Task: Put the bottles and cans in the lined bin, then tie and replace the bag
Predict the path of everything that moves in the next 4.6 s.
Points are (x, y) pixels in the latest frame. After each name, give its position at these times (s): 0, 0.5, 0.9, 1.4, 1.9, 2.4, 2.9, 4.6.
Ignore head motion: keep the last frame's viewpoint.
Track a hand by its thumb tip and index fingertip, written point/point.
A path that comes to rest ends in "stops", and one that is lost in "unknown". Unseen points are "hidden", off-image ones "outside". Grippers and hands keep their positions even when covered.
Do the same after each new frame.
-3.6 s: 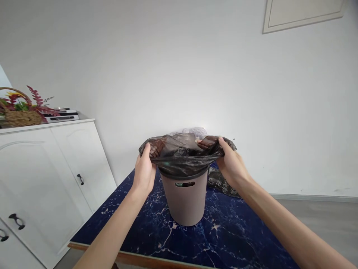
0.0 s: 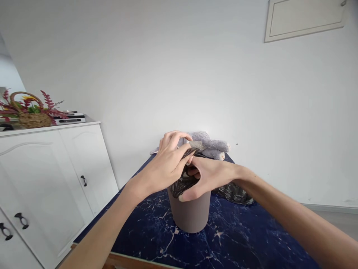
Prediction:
black trash bag filled with bottles and cans: (186, 176) (190, 165) (191, 160) (191, 169) (188, 169) (184, 171) (186, 172) (290, 222)
left hand: (192, 155)/(195, 163) (191, 155)/(173, 138) (191, 167)/(191, 164) (186, 160)/(189, 166) unknown
right hand: (179, 198)/(171, 176) (184, 146)/(184, 156) (182, 145)/(187, 158) (197, 157)/(193, 157) (202, 154)/(194, 156) (201, 173)/(192, 172) (200, 171)/(196, 164) (312, 205)/(324, 194)

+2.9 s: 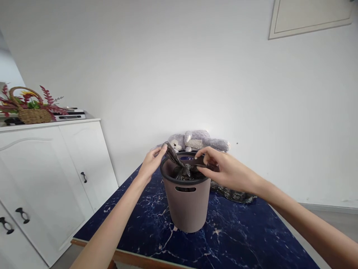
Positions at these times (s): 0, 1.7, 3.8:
black trash bag filled with bottles and cans: (186, 170) (288, 221) (264, 225)
empty black bin liner: (235, 194) (235, 194) (232, 186)
left hand: (166, 146)/(169, 150) (157, 193)/(157, 197) (159, 193)/(158, 197)
right hand: (200, 169)/(196, 162) (311, 204)/(323, 193) (263, 195)/(261, 194)

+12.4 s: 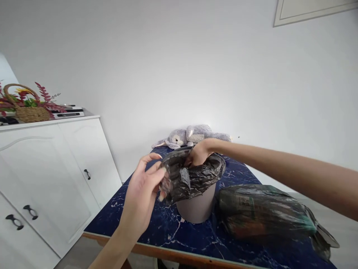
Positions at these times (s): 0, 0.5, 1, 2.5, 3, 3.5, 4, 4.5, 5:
mauve plastic waste bin: (196, 203) (196, 203) (196, 203) (221, 163) stops
empty black bin liner: (190, 176) (192, 162) (196, 169) (224, 144) stops
left hand: (167, 169)/(162, 161) (157, 143)/(151, 142) (165, 173)/(161, 170) (180, 197)/(177, 185) (182, 205)/(180, 193) (183, 207)/(181, 195) stops

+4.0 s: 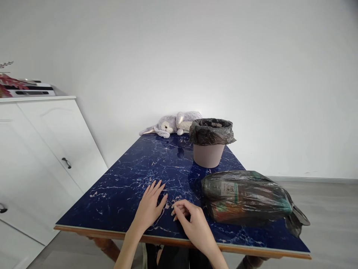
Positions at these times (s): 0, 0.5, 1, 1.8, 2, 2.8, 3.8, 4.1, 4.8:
right hand: (175, 206)/(172, 210) (176, 205)/(172, 211) (176, 205)/(173, 211) (175, 205)/(172, 211) (175, 205)/(172, 211) (176, 206)/(173, 211) (174, 206)/(172, 212) (174, 206)/(172, 211) (300, 208)/(300, 197)

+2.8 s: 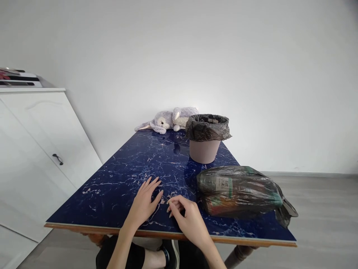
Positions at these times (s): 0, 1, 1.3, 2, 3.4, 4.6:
black trash bag filled with bottles and cans: (239, 191) (239, 191) (239, 191) (239, 191) (158, 199) (164, 188)
left hand: (162, 192)/(162, 181) (161, 192)/(162, 183) (162, 192)/(162, 183) (162, 193)/(163, 184) (172, 227)/(177, 190) (156, 192)/(160, 182)
right hand: (170, 202)/(168, 207) (169, 202)/(167, 208) (169, 203)/(166, 208) (289, 201)/(290, 191) (189, 205)/(187, 192) (181, 210)/(180, 208)

